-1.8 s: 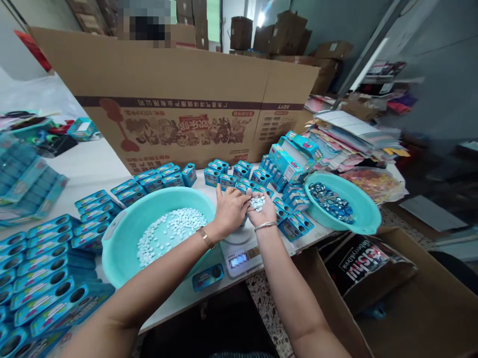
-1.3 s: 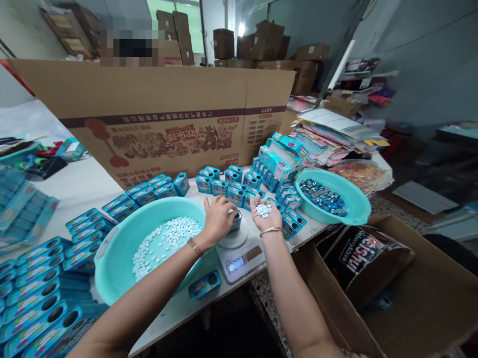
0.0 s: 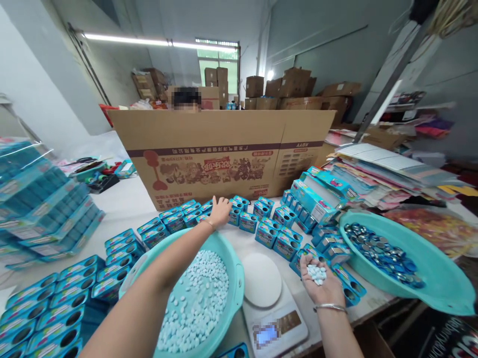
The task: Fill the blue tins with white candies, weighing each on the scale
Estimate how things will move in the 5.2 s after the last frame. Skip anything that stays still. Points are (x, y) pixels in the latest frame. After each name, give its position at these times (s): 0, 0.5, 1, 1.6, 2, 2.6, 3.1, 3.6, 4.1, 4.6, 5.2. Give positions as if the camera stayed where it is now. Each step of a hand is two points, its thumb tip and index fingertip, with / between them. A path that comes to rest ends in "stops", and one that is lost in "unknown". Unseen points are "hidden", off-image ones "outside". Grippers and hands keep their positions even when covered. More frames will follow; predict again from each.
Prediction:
blue candy tin: (232, 215) (233, 220) (263, 273) (264, 283) (263, 274) (266, 266) stops
handful of white candies: (317, 272) (327, 281) (329, 292) (309, 264) (296, 251) (282, 250) (291, 245) (297, 246) (291, 248) (283, 252) (289, 248)
left hand: (226, 216)/(230, 207) (236, 222)/(231, 217) (268, 284)/(261, 246) (259, 276)/(237, 232) (271, 278)/(261, 240) (274, 270)/(272, 256) (275, 275)/(267, 248) (268, 277)/(261, 249) (268, 276)/(261, 249) (272, 276)/(270, 258) (272, 275)/(269, 256)
right hand: (318, 265)/(325, 264) (327, 270)/(336, 272) (330, 272)/(337, 283) (308, 247)/(312, 256) (298, 236)/(299, 244) (290, 229)/(285, 243) (290, 234)/(292, 243) (296, 232)/(299, 245) (295, 230)/(294, 244) (288, 232)/(286, 245) (290, 233)/(292, 245)

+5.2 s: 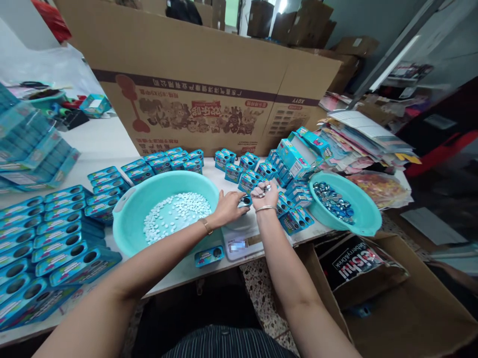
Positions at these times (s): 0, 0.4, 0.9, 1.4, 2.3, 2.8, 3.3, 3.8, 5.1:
handful of white candies: (265, 189) (280, 190) (273, 189) (263, 189) (264, 187) (281, 191) (264, 189) (261, 190) (293, 214)
left hand: (248, 208)/(248, 196) (239, 210)/(238, 194) (237, 215)/(239, 203) (246, 220)/(248, 207) (238, 210)/(237, 200) (236, 207)/(235, 197) (247, 209)/(245, 194) (247, 208)/(246, 198) (234, 201)/(237, 200)
right hand: (269, 178)/(268, 187) (282, 181)/(283, 188) (274, 180)/(274, 187) (270, 176)/(266, 186) (268, 178)/(266, 186) (283, 182)/(283, 190) (269, 178)/(265, 188) (268, 181)/(265, 188) (295, 205)/(298, 212)

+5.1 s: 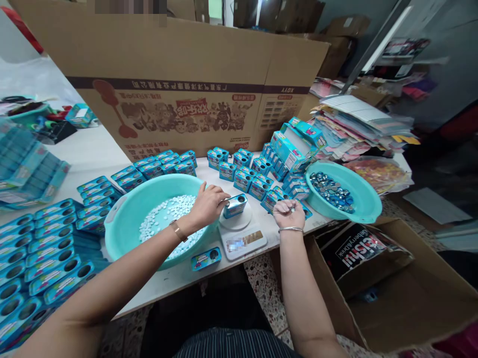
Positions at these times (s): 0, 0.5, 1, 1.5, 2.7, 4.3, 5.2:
blue candy tin: (235, 206) (237, 205) (236, 204) (220, 173) (190, 171) stops
blue candy tin: (227, 171) (227, 171) (227, 171) hidden (234, 193) (236, 207) (239, 200)
handful of white candies: (290, 209) (276, 202) (259, 187) (287, 208) (283, 213) (268, 209) (255, 190)
left hand: (227, 201)/(231, 200) (240, 197)/(241, 201) (238, 196)/(239, 191) (223, 179)/(221, 175) (238, 192)/(230, 189) unknown
right hand: (291, 199)/(294, 206) (278, 190)/(279, 198) (265, 175)/(262, 186) (288, 196)/(288, 206) (286, 202)/(284, 209) (274, 198)/(270, 200) (260, 176)/(258, 186)

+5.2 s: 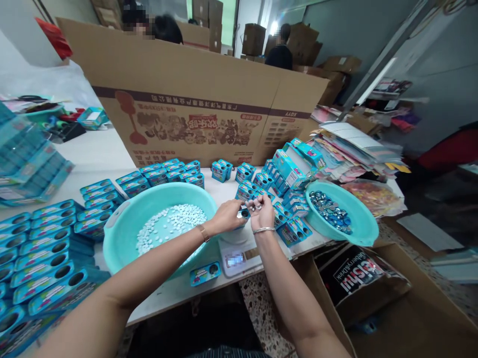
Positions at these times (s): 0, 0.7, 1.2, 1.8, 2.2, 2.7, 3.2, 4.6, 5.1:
blue candy tin: (241, 213) (238, 220) (241, 217) (233, 199) (206, 186) stops
blue candy tin: (225, 168) (225, 168) (225, 168) (225, 168) (225, 168) (227, 171) (238, 192) (240, 216) (240, 216)
blue candy tin: (219, 172) (219, 172) (219, 172) (219, 172) (219, 172) (221, 175) (232, 199) (107, 313) (138, 301)
handful of white candies: (258, 204) (272, 213) (281, 220) (276, 212) (287, 225) (295, 236) (297, 236) (275, 208) (264, 198)
left hand: (244, 219)/(245, 207) (240, 221)/(239, 196) (246, 228)/(245, 202) (234, 205)/(234, 200) (210, 186)/(212, 180) (220, 175)/(229, 164) (237, 200)/(238, 184) (110, 319)/(117, 291) (146, 309)/(128, 284)
right hand: (264, 191)/(261, 201) (300, 214)/(299, 222) (285, 207)/(284, 214) (279, 201)/(278, 207) (289, 213)/(289, 218) (297, 223)/(297, 229) (300, 224)/(300, 230) (280, 197)/(278, 201) (268, 187)/(266, 192)

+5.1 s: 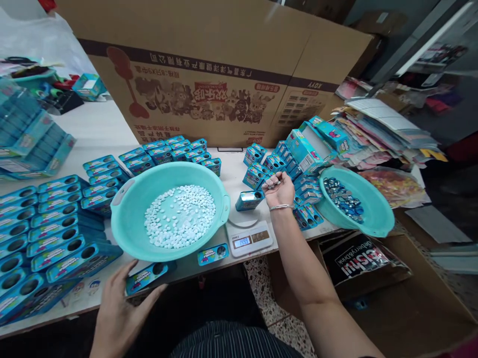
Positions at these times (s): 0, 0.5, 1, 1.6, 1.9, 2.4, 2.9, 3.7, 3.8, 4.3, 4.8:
blue candy tin: (249, 201) (249, 201) (253, 196) (250, 202) (251, 199) (227, 170) (218, 170) stops
blue candy tin: (213, 255) (213, 255) (213, 255) (213, 255) (213, 255) (213, 255) (218, 254) (249, 201) (245, 203) stops
left hand: (156, 284)/(138, 261) (186, 264)/(171, 236) (254, 205)/(254, 183) (232, 204)/(229, 178) (253, 206)/(252, 172) (229, 172)/(230, 167) (225, 265)/(225, 237) (251, 209)/(247, 175) (235, 202)/(223, 161) (159, 244)/(164, 228) (148, 225)/(154, 206)
right hand: (282, 171)/(279, 176) (279, 168)/(275, 177) (277, 171)/(271, 179) (321, 193)/(320, 200) (320, 211)/(315, 216) (318, 217)/(315, 221) (318, 220)/(315, 224) (304, 223)/(307, 222) (297, 219)/(298, 220) (189, 224)/(193, 214) (157, 215)/(160, 218)

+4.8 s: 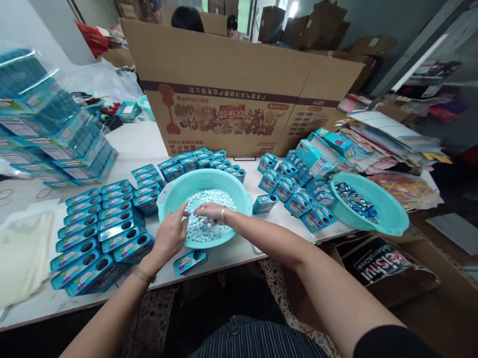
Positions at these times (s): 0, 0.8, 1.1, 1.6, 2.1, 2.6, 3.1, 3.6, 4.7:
handful of white candies: hidden (286, 184) (284, 186) (310, 189) (319, 209) (312, 209) (297, 192) (289, 184) (291, 188)
left hand: (189, 218)/(191, 204) (265, 205)/(262, 188) (275, 203)/(274, 194) (272, 203)/(266, 183) (266, 201)/(263, 183) (271, 207)/(269, 190) (275, 208)/(272, 191) (273, 207)/(271, 195) (268, 197)/(267, 200)
right hand: (193, 212)/(194, 215) (293, 168)/(289, 174) (297, 171)/(289, 178) (314, 180)/(315, 183) (322, 198)/(323, 203) (312, 198)/(314, 203) (303, 183)/(300, 187) (297, 174)/(291, 179) (300, 174)/(293, 182)

